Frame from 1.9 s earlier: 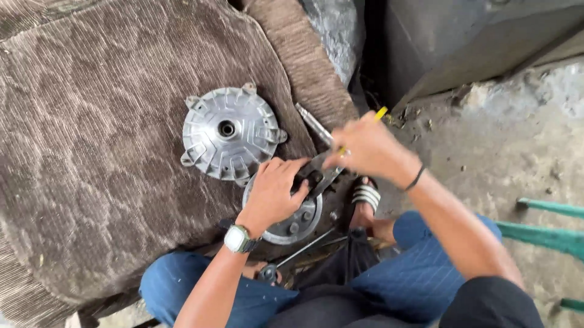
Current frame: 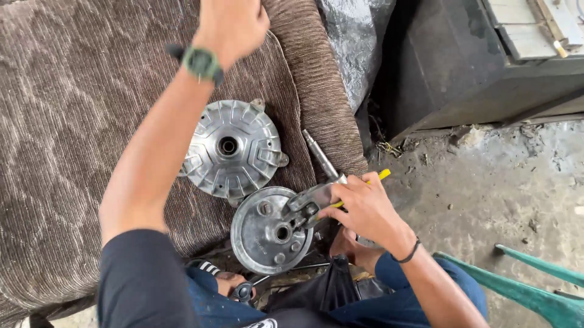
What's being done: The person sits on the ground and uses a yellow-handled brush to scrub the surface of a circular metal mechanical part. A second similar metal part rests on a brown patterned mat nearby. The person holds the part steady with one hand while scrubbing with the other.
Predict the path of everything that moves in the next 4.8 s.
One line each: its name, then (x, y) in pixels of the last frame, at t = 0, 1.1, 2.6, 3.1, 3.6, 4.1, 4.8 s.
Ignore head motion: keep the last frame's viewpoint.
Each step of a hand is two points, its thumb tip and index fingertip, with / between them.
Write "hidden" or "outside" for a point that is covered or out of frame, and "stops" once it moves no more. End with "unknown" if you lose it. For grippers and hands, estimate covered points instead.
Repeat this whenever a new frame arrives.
yellow-handled brush: (354, 193) (356, 197) (360, 216) (347, 231) (352, 228) (342, 235) (353, 224)
left hand: (261, 10)/(254, 15) (307, 235)/(306, 197) (297, 225)/(304, 199) stops
right hand: (321, 218)/(338, 202) (316, 220)/(338, 201) (330, 204)/(341, 204) (319, 214)/(329, 222) (327, 207)/(333, 215) (315, 217)/(324, 223) (320, 214)/(331, 217)

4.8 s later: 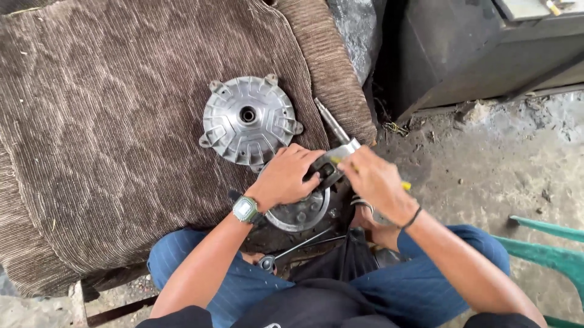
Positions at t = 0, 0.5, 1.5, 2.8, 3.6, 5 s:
yellow-handled brush: (370, 173) (373, 164) (377, 167) (379, 163) (372, 169) (381, 164)
right hand: (338, 166)/(349, 170) (346, 165)/(353, 163) (346, 161)/(356, 161) (348, 156)/(360, 155) (338, 163)/(351, 167) (351, 155)/(358, 156)

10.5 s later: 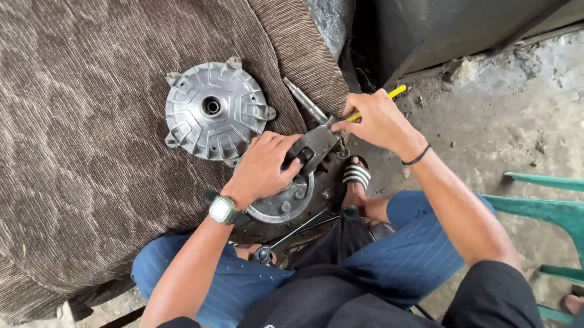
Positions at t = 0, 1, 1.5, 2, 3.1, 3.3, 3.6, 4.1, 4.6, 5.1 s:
yellow-handled brush: (370, 108) (353, 116) (348, 123) (350, 122) (349, 124) (363, 106) (358, 111) (361, 105) (345, 125) (348, 126)
right hand: (332, 130)/(349, 117) (317, 150)/(338, 128) (313, 158)/(333, 137) (313, 161)/(334, 139) (313, 162)/(332, 136) (327, 139)/(350, 118) (319, 147)/(344, 124) (324, 138)/(348, 116) (310, 162)/(329, 137) (313, 160)/(334, 140)

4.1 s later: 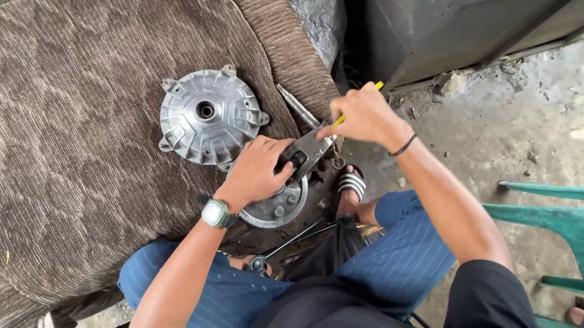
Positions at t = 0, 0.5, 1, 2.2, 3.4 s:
yellow-handled brush: (352, 109) (337, 129) (340, 130) (355, 105) (347, 121)
right hand: (316, 141)/(340, 121) (303, 165)/(322, 141) (305, 163)/(326, 144) (320, 134)/(346, 115) (305, 151)/(328, 134)

